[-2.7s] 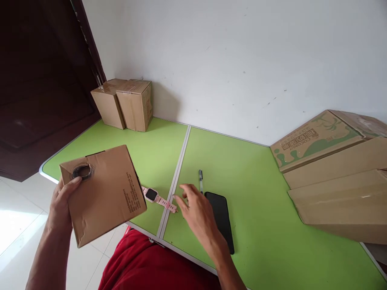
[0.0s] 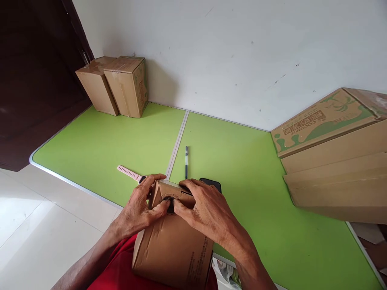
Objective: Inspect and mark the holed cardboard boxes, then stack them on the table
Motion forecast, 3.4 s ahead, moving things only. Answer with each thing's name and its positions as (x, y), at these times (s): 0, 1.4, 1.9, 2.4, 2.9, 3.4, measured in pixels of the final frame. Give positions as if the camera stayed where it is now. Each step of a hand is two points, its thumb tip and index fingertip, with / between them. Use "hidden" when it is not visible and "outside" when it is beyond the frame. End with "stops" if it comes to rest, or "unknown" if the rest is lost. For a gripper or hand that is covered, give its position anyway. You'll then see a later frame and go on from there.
flat plain brown cardboard box: (174, 240) (187, 232) (186, 228) (157, 205) (156, 204) (149, 202)
black and clear pen: (186, 162) (235, 249) (279, 258) (203, 152) (206, 155) (206, 155)
black smartphone: (212, 186) (212, 186) (212, 186) (212, 186) (212, 186) (211, 204)
left hand: (168, 200)/(166, 180) (176, 221)/(174, 182) (171, 212)/(170, 183) (142, 187)/(140, 170) (142, 187)/(140, 171) (135, 188)/(132, 171)
right hand: (178, 200)/(179, 195) (200, 218)/(203, 207) (210, 216)/(206, 212) (197, 158)/(201, 160) (210, 179)/(226, 185) (201, 201)/(205, 203)

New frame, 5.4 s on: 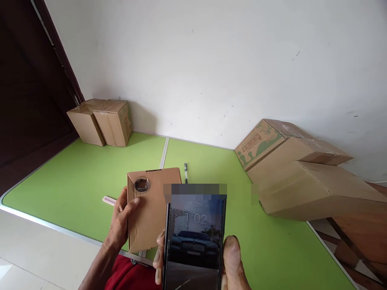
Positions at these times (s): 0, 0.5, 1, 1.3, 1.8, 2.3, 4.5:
flat plain brown cardboard box: (151, 208) (133, 195) (147, 203) (162, 196) (186, 208) outside hidden
black smartphone: hidden (208, 220) (201, 216) (200, 216) (202, 209) stops
left hand: (140, 197)/(139, 187) (120, 189)/(117, 187) (133, 193)/(130, 186) (151, 184)/(145, 175) (164, 208)/(162, 179) outside/(307, 222) (133, 152)/(131, 147)

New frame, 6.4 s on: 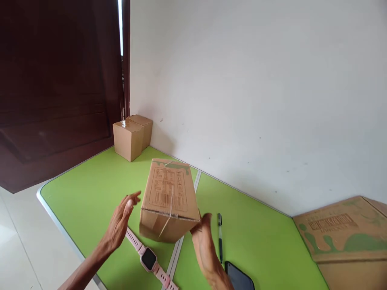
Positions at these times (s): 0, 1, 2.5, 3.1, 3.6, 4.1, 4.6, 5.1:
green-printed coconut milk cardboard box: (169, 200) (269, 287) outside hidden outside outside outside outside
left hand: (134, 204)/(145, 197) (203, 217)/(199, 183) (201, 246)/(204, 203) outside/(239, 236) (228, 230)/(235, 235) (226, 236)/(222, 218) (215, 230)/(215, 213) (224, 247)/(218, 220)

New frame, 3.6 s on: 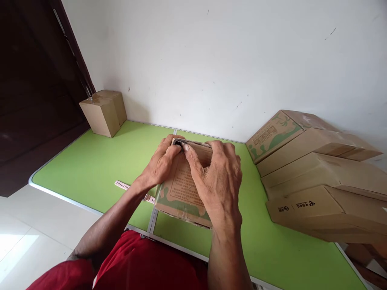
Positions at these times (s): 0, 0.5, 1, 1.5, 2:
green-printed coconut milk cardboard box: (184, 184) (179, 174) (177, 174) (183, 179) (182, 188)
left hand: (177, 144)/(184, 146) (175, 146)/(175, 139) (169, 146)/(172, 139) (174, 151)/(173, 142) (177, 162)/(176, 145)
right hand: (189, 144)/(200, 146) (188, 136)/(194, 136) (219, 154)/(218, 158) unknown

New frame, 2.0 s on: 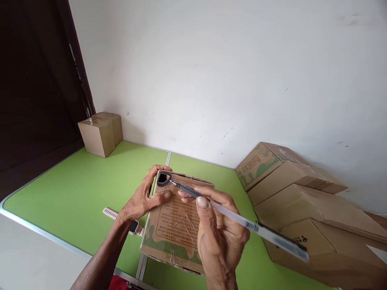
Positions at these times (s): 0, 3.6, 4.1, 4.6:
green-printed coconut milk cardboard box: (177, 222) hidden hidden (158, 220)
black smartphone: hidden (168, 241) (161, 231) (202, 248)
right hand: (201, 196)/(200, 191) (205, 218)/(152, 227) (184, 204)/(136, 221) (247, 237)/(181, 233)

